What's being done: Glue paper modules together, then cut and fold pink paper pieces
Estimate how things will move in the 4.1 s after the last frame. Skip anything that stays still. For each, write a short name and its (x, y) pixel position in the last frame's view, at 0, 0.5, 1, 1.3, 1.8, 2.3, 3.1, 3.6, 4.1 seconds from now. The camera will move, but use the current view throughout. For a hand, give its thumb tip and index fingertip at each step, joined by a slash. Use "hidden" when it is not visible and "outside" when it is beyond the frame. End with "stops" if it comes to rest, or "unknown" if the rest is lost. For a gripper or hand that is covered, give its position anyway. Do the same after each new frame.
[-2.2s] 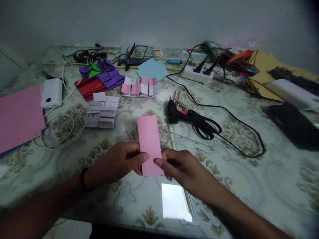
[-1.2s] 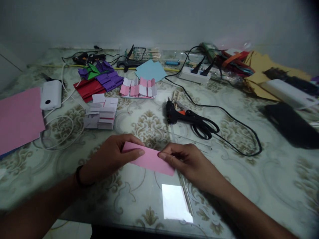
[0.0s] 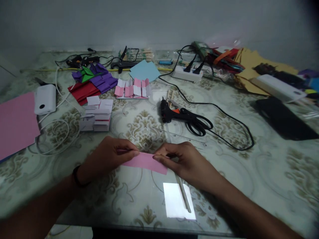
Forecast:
pink folded paper sheet: (144, 161) (145, 171) (138, 157) (140, 154) (147, 163) (146, 168) (149, 161) (147, 169) (147, 165)
left hand: (138, 152)/(139, 154) (142, 165)/(146, 170) (133, 149)/(132, 151) (132, 147)/(131, 150) (140, 160)/(143, 163) (135, 160)/(136, 165) (139, 154)/(141, 153) (141, 164)/(145, 170) (135, 161)/(140, 168)
right hand: (154, 156)/(154, 162) (150, 168)/(149, 171) (166, 157)/(166, 159) (171, 144)/(171, 146) (153, 160)/(153, 164) (157, 163)/(157, 165) (155, 157)/(159, 157) (152, 168)/(151, 170) (161, 165)/(159, 167)

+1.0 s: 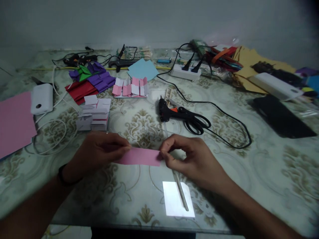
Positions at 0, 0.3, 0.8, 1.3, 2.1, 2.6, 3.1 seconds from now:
pink folded paper sheet: (136, 157) (138, 154) (144, 162) (143, 167) (147, 161) (145, 169) (144, 164)
left hand: (130, 149)/(129, 151) (129, 146)/(129, 149) (138, 159)/(140, 163) (132, 160)/(134, 165) (136, 154)/(138, 153) (139, 164)/(142, 170) (132, 160)/(137, 167)
right hand: (164, 156)/(164, 158) (168, 144)/(168, 145) (150, 160)/(150, 164) (154, 162)/(154, 164) (153, 156)/(157, 156) (150, 168)/(149, 169) (159, 164)/(156, 166)

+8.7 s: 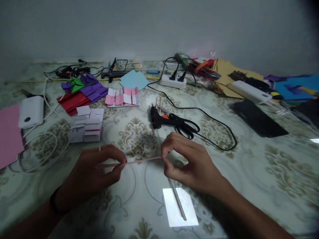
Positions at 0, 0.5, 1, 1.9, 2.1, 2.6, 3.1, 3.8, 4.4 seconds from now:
pink folded paper sheet: (137, 161) (136, 171) (137, 176) (146, 160) (143, 164) (137, 161) (135, 162) (136, 164) (138, 167)
left hand: (120, 161)/(124, 164) (128, 171)/(133, 176) (125, 174)/(131, 177) (137, 174)/(132, 174) (139, 175)/(136, 175) (137, 171)/(134, 172) (136, 173)/(138, 172) (135, 170)/(137, 169) (132, 170)/(134, 172)
right hand: (165, 157)/(167, 162) (141, 174)/(141, 177) (141, 174)/(143, 180) (151, 150)/(158, 158) (147, 155)/(153, 161) (141, 169)/(138, 157) (138, 184)/(133, 159) stops

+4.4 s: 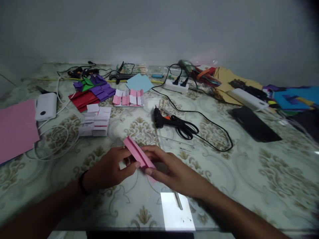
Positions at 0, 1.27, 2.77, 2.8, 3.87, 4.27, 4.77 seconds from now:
pink folded paper sheet: (142, 159) (135, 166) (144, 163) (145, 163) stops
left hand: (136, 162)/(138, 164) (134, 151)/(135, 153) (138, 159)/(138, 162) (138, 158)/(137, 163) (137, 157)/(137, 147) (136, 157)/(131, 149) (136, 157)/(134, 150)
right hand: (144, 172)/(137, 151) (151, 170)/(136, 158) (146, 161)/(150, 172) (146, 161)/(151, 172) (150, 153)/(148, 157) (149, 153)/(152, 160) (149, 152)/(154, 161)

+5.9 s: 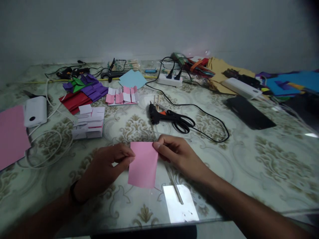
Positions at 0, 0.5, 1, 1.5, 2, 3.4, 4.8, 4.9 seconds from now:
pink folded paper sheet: (144, 163) (144, 162) (142, 159) (143, 156) (145, 156) (143, 151) (138, 154) (137, 155)
left hand: (131, 156)/(132, 159) (133, 158)/(133, 157) (132, 157)/(136, 150) (133, 158)/(136, 147) (134, 161)/(139, 145) (133, 159)/(135, 138) (133, 155)/(129, 132) (134, 154)/(129, 131)
right hand: (150, 143)/(163, 157) (146, 149)/(160, 162) (146, 147)/(160, 161) (146, 149)/(161, 162) (146, 150)/(155, 164) (145, 150)/(158, 165) (141, 161)/(154, 172) (140, 161)/(155, 172)

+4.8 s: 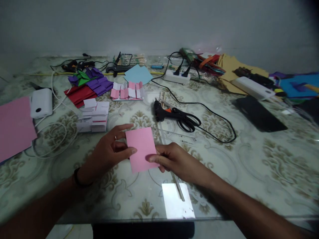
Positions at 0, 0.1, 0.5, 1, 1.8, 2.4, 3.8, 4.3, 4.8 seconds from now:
pink folded paper sheet: (142, 149) (141, 150) (138, 149) (144, 157) (144, 158) (144, 162) (139, 144) (145, 145) (146, 147)
left hand: (138, 150)/(133, 127) (138, 149)/(133, 126) (136, 148)/(131, 125) (139, 158)/(138, 132) (139, 157)/(131, 165) (139, 161)/(133, 167) (138, 164)/(131, 178) (140, 163)/(133, 177) (143, 161)/(136, 175)
right hand: (145, 156)/(157, 168) (144, 157)/(158, 169) (144, 155)/(159, 166) (147, 158)/(164, 167) (144, 168)/(152, 172) (144, 175)/(155, 180) (170, 127)/(176, 148) (146, 160)/(156, 173) (144, 173)/(144, 177)

